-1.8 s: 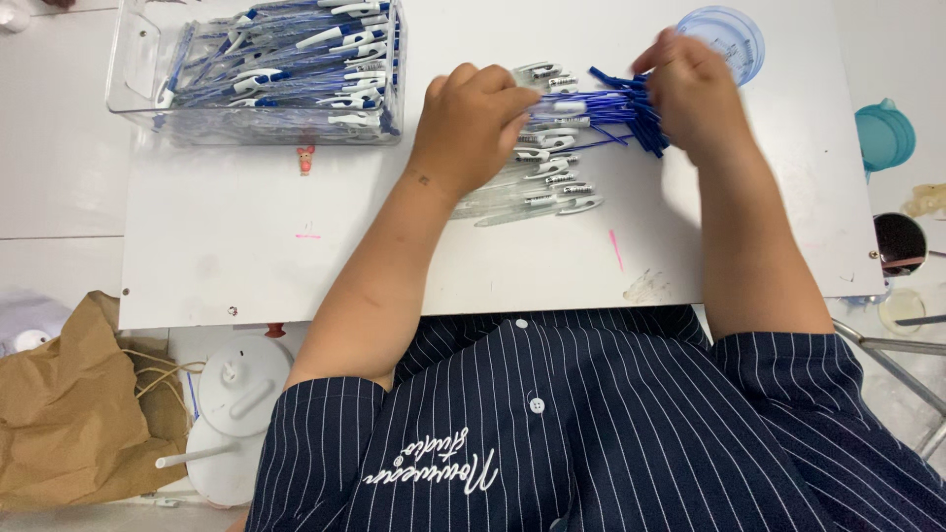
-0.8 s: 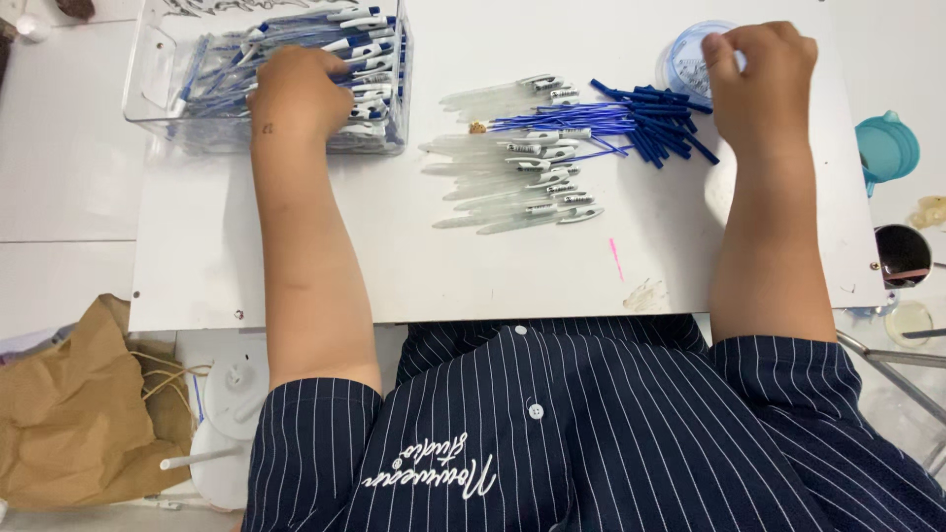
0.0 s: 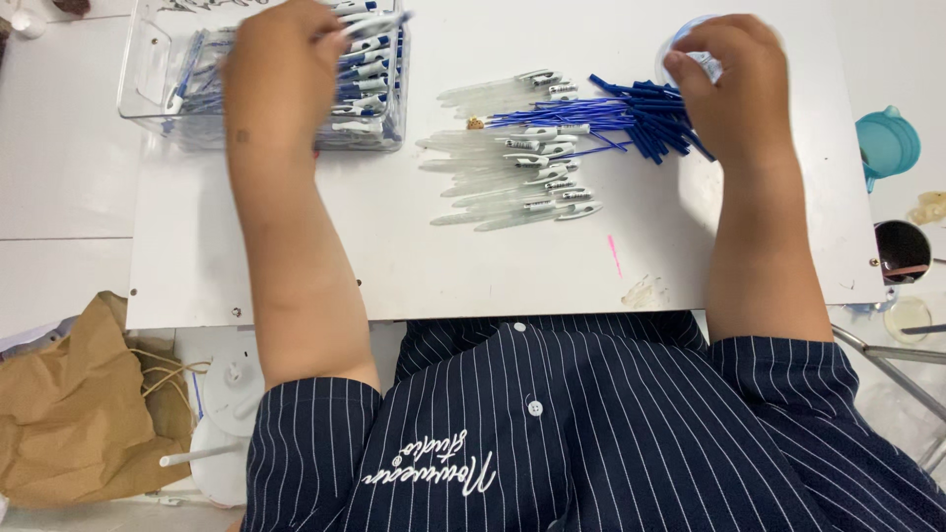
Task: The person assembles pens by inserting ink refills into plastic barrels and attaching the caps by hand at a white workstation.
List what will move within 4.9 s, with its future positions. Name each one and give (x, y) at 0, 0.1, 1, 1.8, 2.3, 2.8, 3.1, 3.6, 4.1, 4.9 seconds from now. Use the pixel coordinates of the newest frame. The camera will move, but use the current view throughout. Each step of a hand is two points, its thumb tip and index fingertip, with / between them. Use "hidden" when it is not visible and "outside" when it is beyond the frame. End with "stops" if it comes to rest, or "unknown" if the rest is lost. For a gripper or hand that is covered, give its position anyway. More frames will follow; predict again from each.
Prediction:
clear pen barrel with white clip: (359, 28) (435, 32) (548, 98) (537, 103) (501, 71) (519, 76) (523, 99) (520, 121) (510, 114) (510, 114)
left hand: (338, 39)/(341, 42) (409, 46)/(426, 39) (535, 101)/(528, 106) (526, 96)/(534, 104) (492, 73)/(502, 67) (505, 80)/(515, 75) (515, 105)/(520, 106) (517, 139)/(518, 125) (347, 18)/outside (497, 45)/(511, 15)
right hand: (674, 54)/(671, 54) (644, 68)/(637, 54) (623, 88)/(614, 118) (657, 58)/(635, 86) (632, 102)/(629, 112) (600, 84)/(585, 72) (636, 67)/(626, 73) (710, 55)/(712, 40) (716, 49)/(717, 40) (631, 67)/(626, 45)

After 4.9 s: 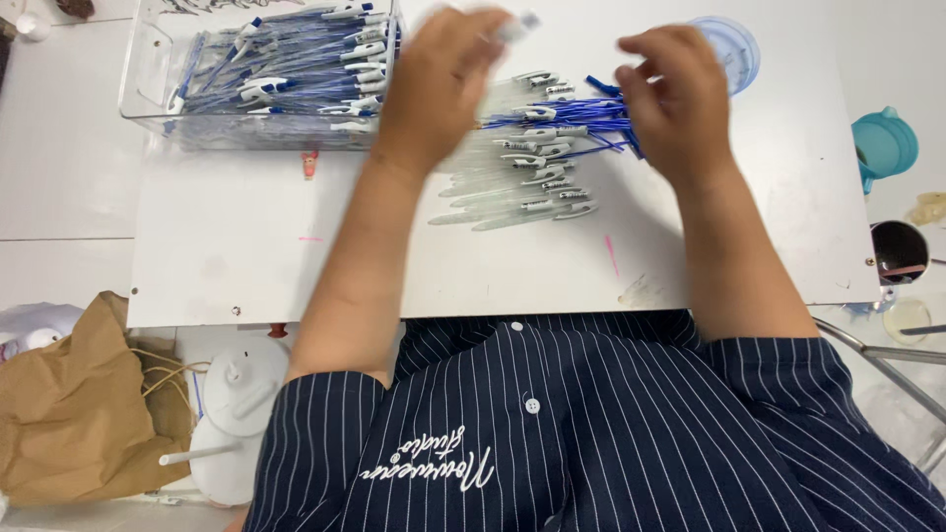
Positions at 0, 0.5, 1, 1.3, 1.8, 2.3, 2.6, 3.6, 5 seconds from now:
clear pen barrel with white clip: (491, 40) (540, 108) (514, 99) (513, 105) (529, 107) (493, 82) (505, 82) (522, 148) (508, 154)
dark blue pen plunger: hidden (586, 85) (661, 54) (661, 90) hidden hidden hidden hidden hidden
thin blue ink refill: hidden hidden hidden hidden (575, 111) (583, 89) (564, 105) hidden hidden
left hand: (494, 46)/(508, 17) (543, 123)/(542, 127) (514, 110)/(520, 109) (512, 114)/(508, 119) (489, 102)/(552, 103) (464, 90)/(508, 71) (484, 94)/(514, 75) (534, 161)/(536, 137) (322, 76)/(341, 84)
right hand: (626, 69)/(620, 47) (594, 94)/(583, 93) (709, 44)/(695, 73) (711, 93)/(711, 110) (598, 91)/(576, 108) (631, 97)/(621, 102) (607, 106)/(598, 97) (714, 47)/(715, 52) (692, 66)/(695, 69)

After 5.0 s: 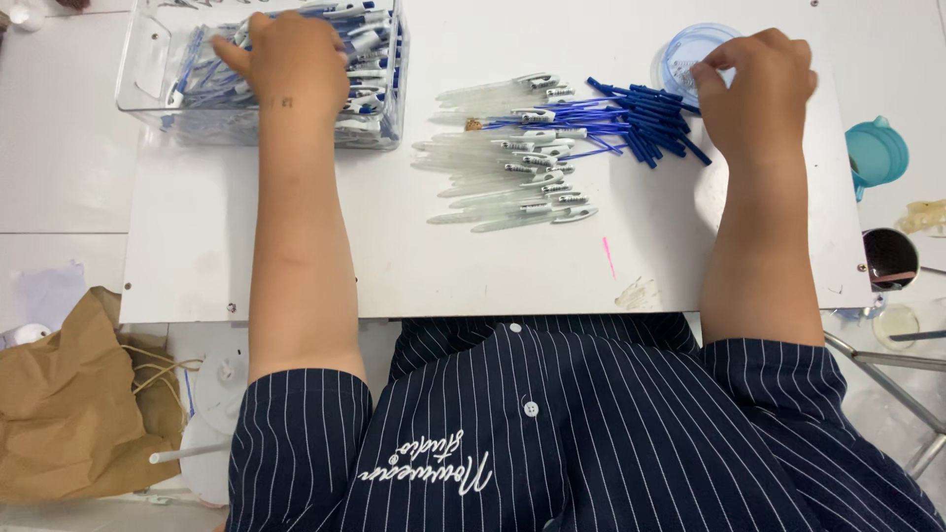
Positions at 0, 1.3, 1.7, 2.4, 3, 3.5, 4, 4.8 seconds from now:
clear pen barrel with white clip: hidden (530, 105) (521, 102) (491, 82) (520, 90) (503, 88) (525, 110) (516, 114)
dark blue pen plunger: hidden (660, 56) (667, 86) hidden hidden hidden hidden hidden
left hand: (325, 67)/(344, 77) (515, 122)/(532, 101) (496, 113)/(521, 100) (472, 94)/(521, 78) (491, 92)/(532, 83) (506, 100)/(540, 82) (518, 121)/(527, 106) (331, 68)/(347, 66)
right hand: (699, 66)/(702, 69) (709, 45)/(696, 79) (707, 87)/(693, 101) (618, 109)/(607, 116) (598, 84)/(585, 91) (612, 79)/(598, 86) (706, 46)/(702, 48) (690, 64)/(685, 65)

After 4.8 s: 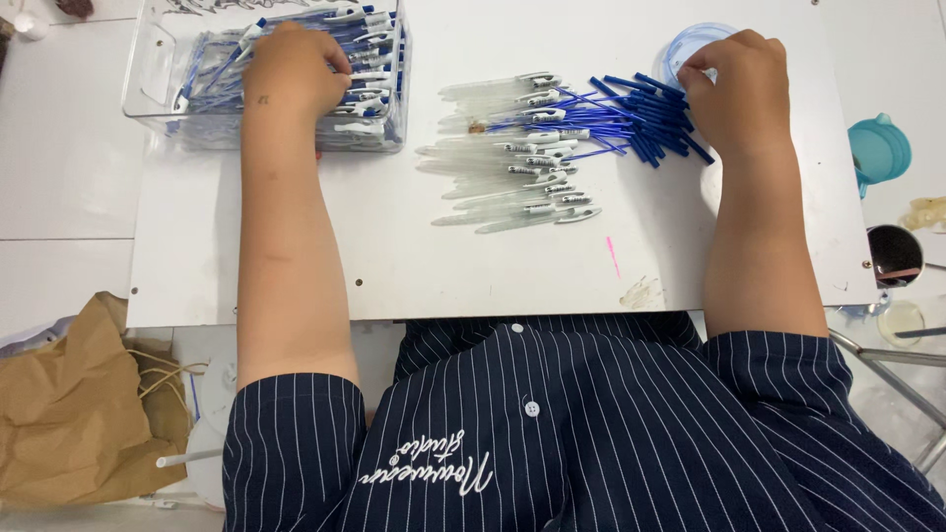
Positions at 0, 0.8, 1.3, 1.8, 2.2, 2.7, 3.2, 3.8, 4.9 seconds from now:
clear pen barrel with white clip: hidden hidden (554, 134) (548, 110) (534, 107) (509, 101) (508, 96) (528, 115) (529, 127)
dark blue pen plunger: hidden hidden hidden (602, 100) (606, 94) (660, 87) hidden hidden hidden
right hand: (688, 68)/(683, 69) (662, 55)/(655, 50) (597, 103)/(610, 130) (611, 84)/(615, 106) (629, 66)/(638, 100) (691, 93)/(691, 107) (661, 86)/(659, 99) (612, 108)/(605, 117) (626, 87)/(623, 89)

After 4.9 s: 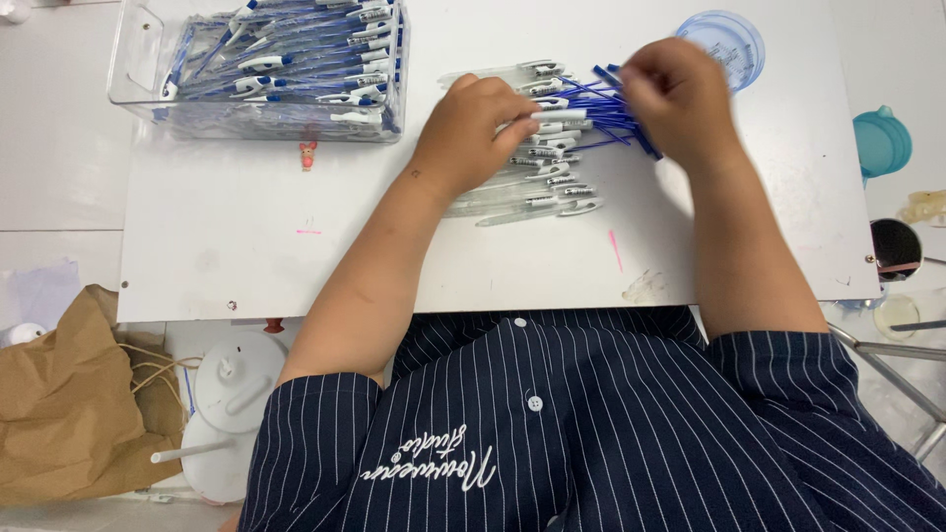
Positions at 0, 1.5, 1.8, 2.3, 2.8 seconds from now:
clear pen barrel with white clip: hidden (477, 2) (548, 82) (543, 106) (553, 109)
left hand: (533, 123)/(538, 117) (430, 39)/(463, 2) (528, 99)/(544, 76) (523, 115)/(541, 100) (529, 119)/(551, 104)
right hand: (629, 76)/(626, 78) (650, 56)/(636, 45) (619, 76)/(612, 69) (609, 90)/(602, 90) (622, 82)/(631, 117)

